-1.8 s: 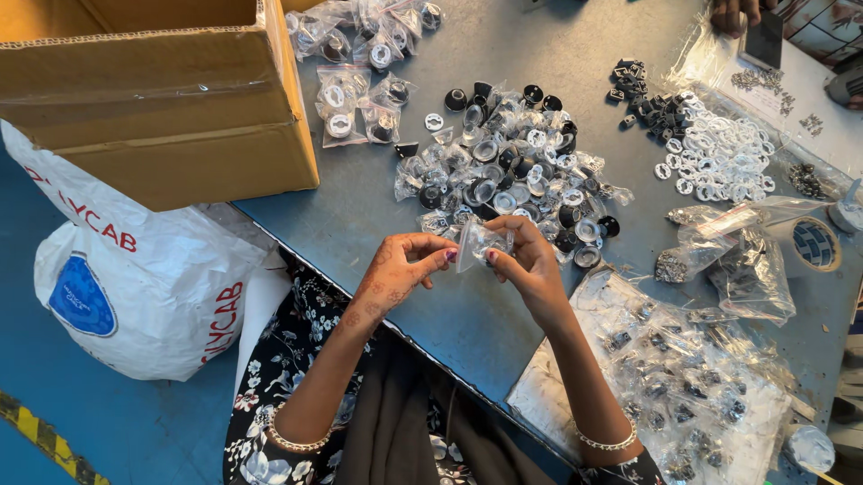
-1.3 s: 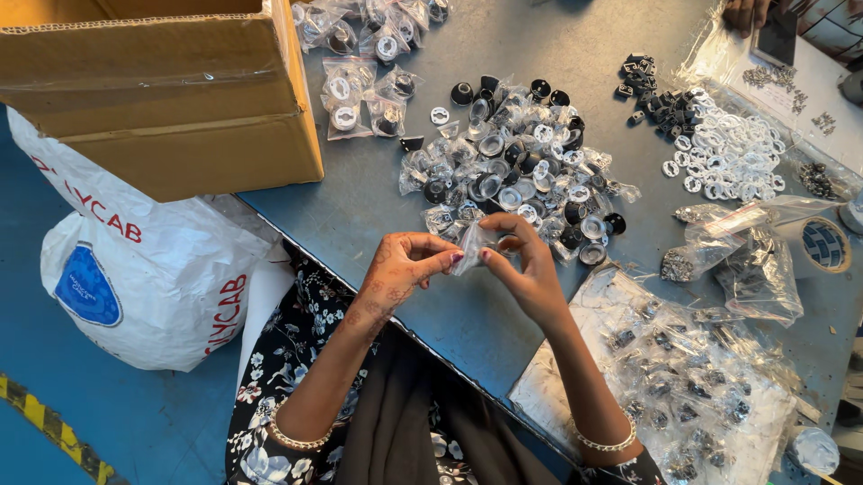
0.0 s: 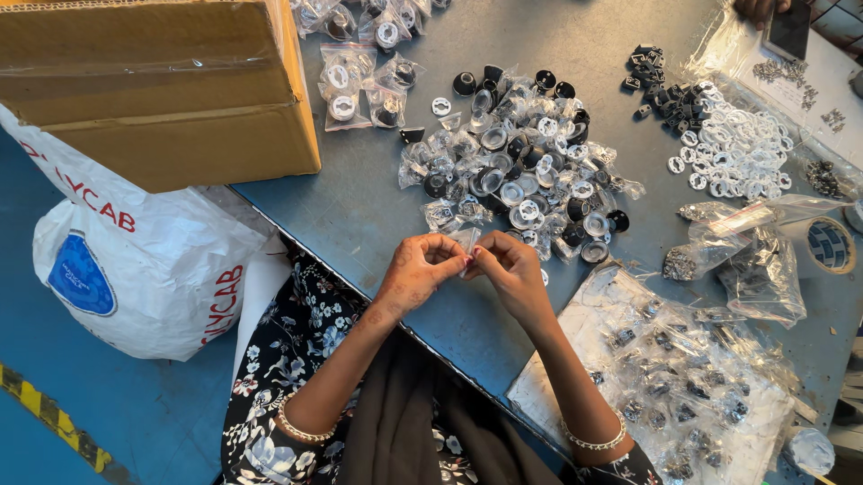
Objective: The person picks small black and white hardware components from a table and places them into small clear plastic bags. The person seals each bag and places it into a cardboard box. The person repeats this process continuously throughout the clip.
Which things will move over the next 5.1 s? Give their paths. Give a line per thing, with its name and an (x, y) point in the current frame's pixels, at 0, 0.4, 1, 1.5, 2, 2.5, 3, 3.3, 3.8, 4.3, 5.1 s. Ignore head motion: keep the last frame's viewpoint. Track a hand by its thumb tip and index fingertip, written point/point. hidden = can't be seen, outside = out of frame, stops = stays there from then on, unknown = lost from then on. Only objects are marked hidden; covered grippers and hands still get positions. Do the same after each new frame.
small clear zip bag of parts: (467, 248) (465, 244) (462, 236) (505, 217) (557, 187) (558, 202) (559, 182) (565, 193) (561, 201) stops
left hand: (466, 259)/(464, 258) (452, 247)/(440, 245) (440, 229)/(434, 220) (481, 213)/(483, 198) (522, 221)/(530, 179) (517, 230)/(532, 197) (519, 238)/(533, 204) (518, 239)/(535, 206) (520, 242)/(538, 214) (529, 246)/(548, 211) (533, 250)/(551, 217)
right hand: (478, 250)/(474, 258) (480, 254)/(484, 265) (489, 244)/(469, 229) (518, 238)/(507, 228) (582, 214)/(578, 210) (574, 211)/(573, 206) (576, 211)/(565, 204) (565, 215)/(565, 221) (580, 213)/(573, 206) (566, 213)/(563, 198) (567, 214)/(567, 222)

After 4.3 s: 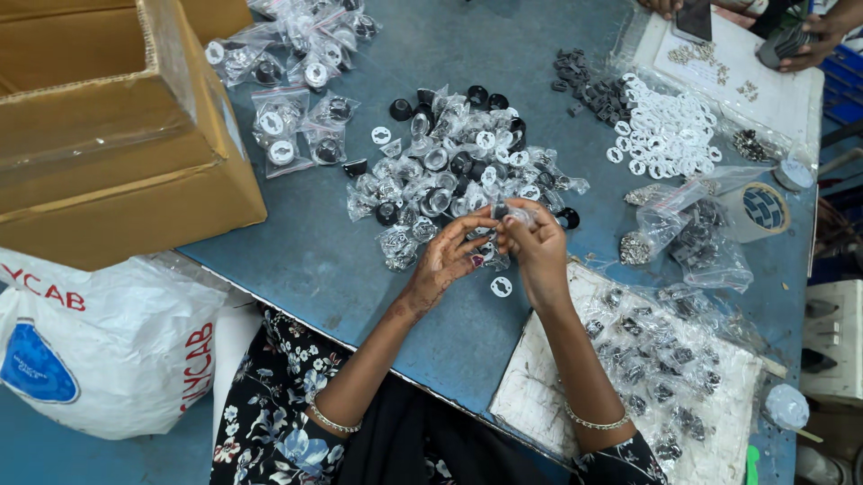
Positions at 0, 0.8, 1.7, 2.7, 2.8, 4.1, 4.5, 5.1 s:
small clear zip bag of parts: (510, 214) (508, 212) (509, 222) (511, 220) (511, 217) (532, 237) (519, 236) (480, 245)
small clear zip bag of parts: (326, 145) (326, 145) (326, 145) (326, 145) (326, 145) hidden (298, 124) (443, 239)
left hand: (479, 261)/(492, 222) (481, 265)/(495, 228) (478, 252)/(483, 211) (482, 255)/(479, 203) (485, 255)/(482, 204) (338, 151)/(314, 129) (320, 132)/(306, 130) (417, 238)/(423, 243)
right hand: (511, 219)/(506, 205) (512, 220)/(514, 228) (518, 218)/(515, 212) (507, 217)/(508, 221) (511, 216)/(514, 218) (515, 218)/(520, 234) (503, 220)/(500, 224) (467, 243)/(450, 230)

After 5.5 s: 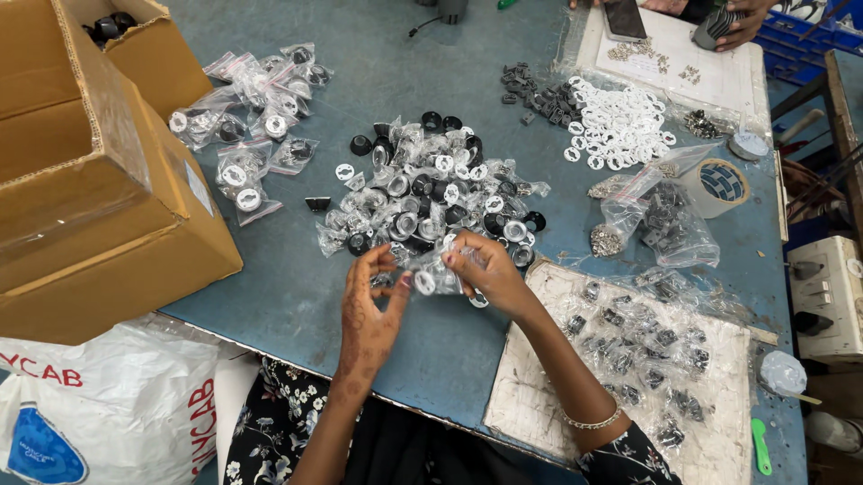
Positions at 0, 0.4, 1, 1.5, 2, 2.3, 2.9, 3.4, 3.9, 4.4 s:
small clear zip bag of parts: (471, 256) (460, 268) (459, 268) (455, 273) (462, 263) hidden hidden hidden hidden hidden
small clear zip bag of parts: (429, 275) (421, 282) (430, 294) (432, 302) (439, 289) (440, 277) (419, 266) (432, 281) stops
left hand: (410, 278)/(391, 251) (420, 283)/(416, 273) (419, 293)/(422, 284) (425, 303)/(425, 303) (432, 296)/(433, 296) (443, 286)/(438, 288) (409, 269)/(408, 280) (430, 280)/(422, 289) (429, 279)/(422, 292) (418, 279)/(416, 288)
right hand: (448, 259)/(449, 267) (432, 281)/(435, 276) (431, 281)/(435, 278) (430, 290)/(433, 285) (432, 266)/(452, 270) (441, 272)/(450, 288) (451, 263)/(456, 276) (429, 274)/(436, 291) (431, 270)/(436, 292) (434, 269)/(430, 255)

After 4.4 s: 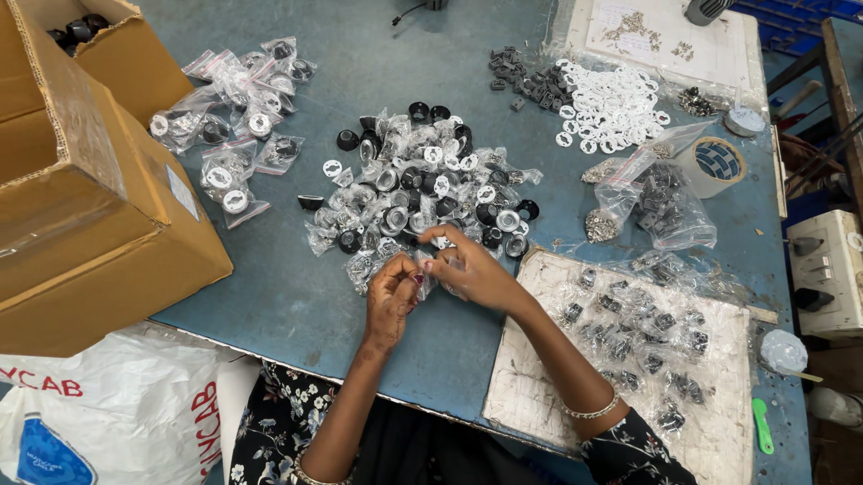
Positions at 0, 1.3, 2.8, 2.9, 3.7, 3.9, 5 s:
left hand: (415, 276)/(414, 285) (435, 281)/(432, 281) (431, 279)/(426, 274) (431, 276)/(428, 274) (433, 277)/(433, 273) (435, 280)/(431, 270) (427, 277)/(427, 279)
right hand: (429, 265)/(425, 251) (432, 268)/(440, 282) (432, 263)/(442, 275) (433, 260)/(445, 279) (435, 259)/(440, 277) stops

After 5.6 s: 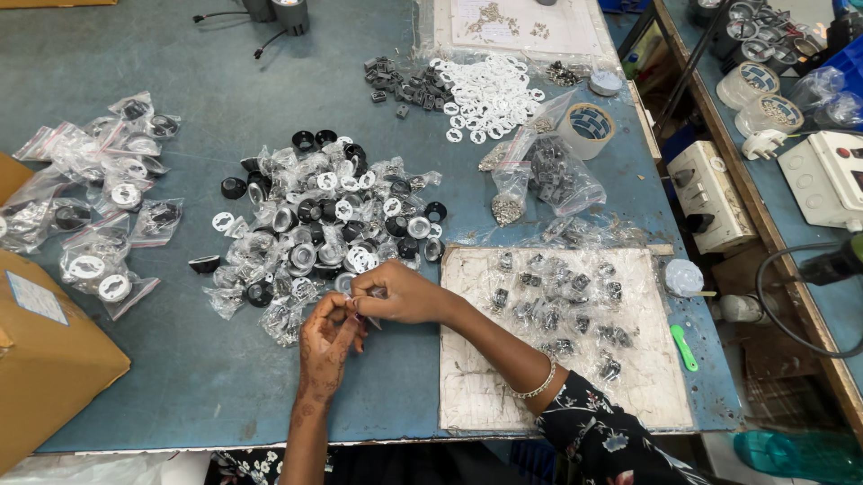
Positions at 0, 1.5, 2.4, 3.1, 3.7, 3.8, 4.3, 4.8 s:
small clear zip bag of parts: (361, 310) (365, 310) (337, 294) (340, 290) (395, 217) (392, 216) (383, 225) (388, 245)
left hand: (357, 316)/(356, 304) (365, 310)/(361, 309) (325, 302)/(313, 300) (335, 302)/(323, 284) (331, 220)/(320, 213) (344, 225)/(332, 213) (365, 243)/(352, 223) (374, 264)/(369, 233)
right hand: (354, 306)/(378, 312) (365, 301)/(371, 304) (353, 282)/(355, 285) (359, 275)/(362, 269) (419, 204)/(421, 202) (418, 216)/(418, 194) (404, 222)/(401, 220) (407, 222)/(401, 225)

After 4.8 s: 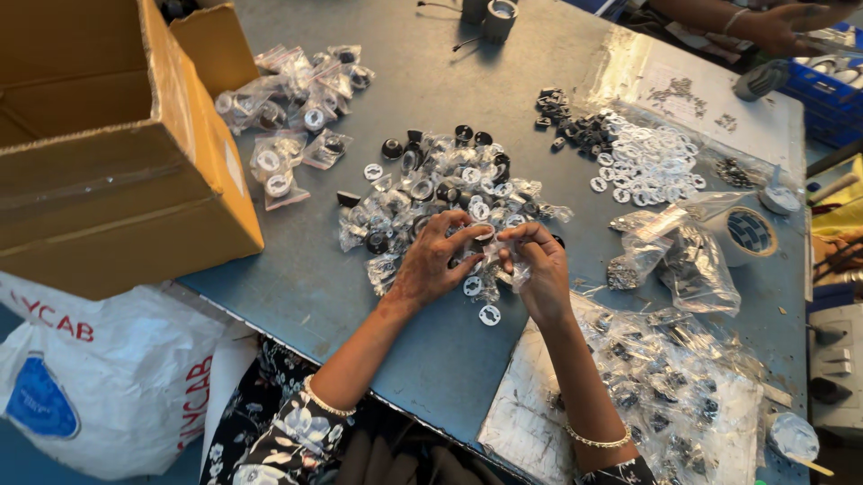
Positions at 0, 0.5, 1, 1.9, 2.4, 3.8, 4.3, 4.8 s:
small clear zip bag of parts: (496, 249) (503, 252) (533, 292) hidden hidden hidden hidden hidden
small clear zip bag of parts: (280, 189) (280, 189) (273, 172) (441, 259) (430, 280) (427, 265) (443, 258) (490, 238)
left hand: (477, 261)/(485, 231) (465, 236)/(459, 191) (295, 188)/(287, 162) (422, 260)/(427, 256) (438, 286)/(434, 286) (409, 263)/(417, 248) (434, 271)/(432, 242) (425, 251)/(427, 242)
right hand: (521, 237)/(515, 237) (517, 248)/(512, 226) (529, 248)/(531, 258) (463, 261)/(458, 246) (438, 277)/(444, 296) (460, 261)/(448, 267) (473, 248)/(469, 250) (494, 235)/(501, 235)

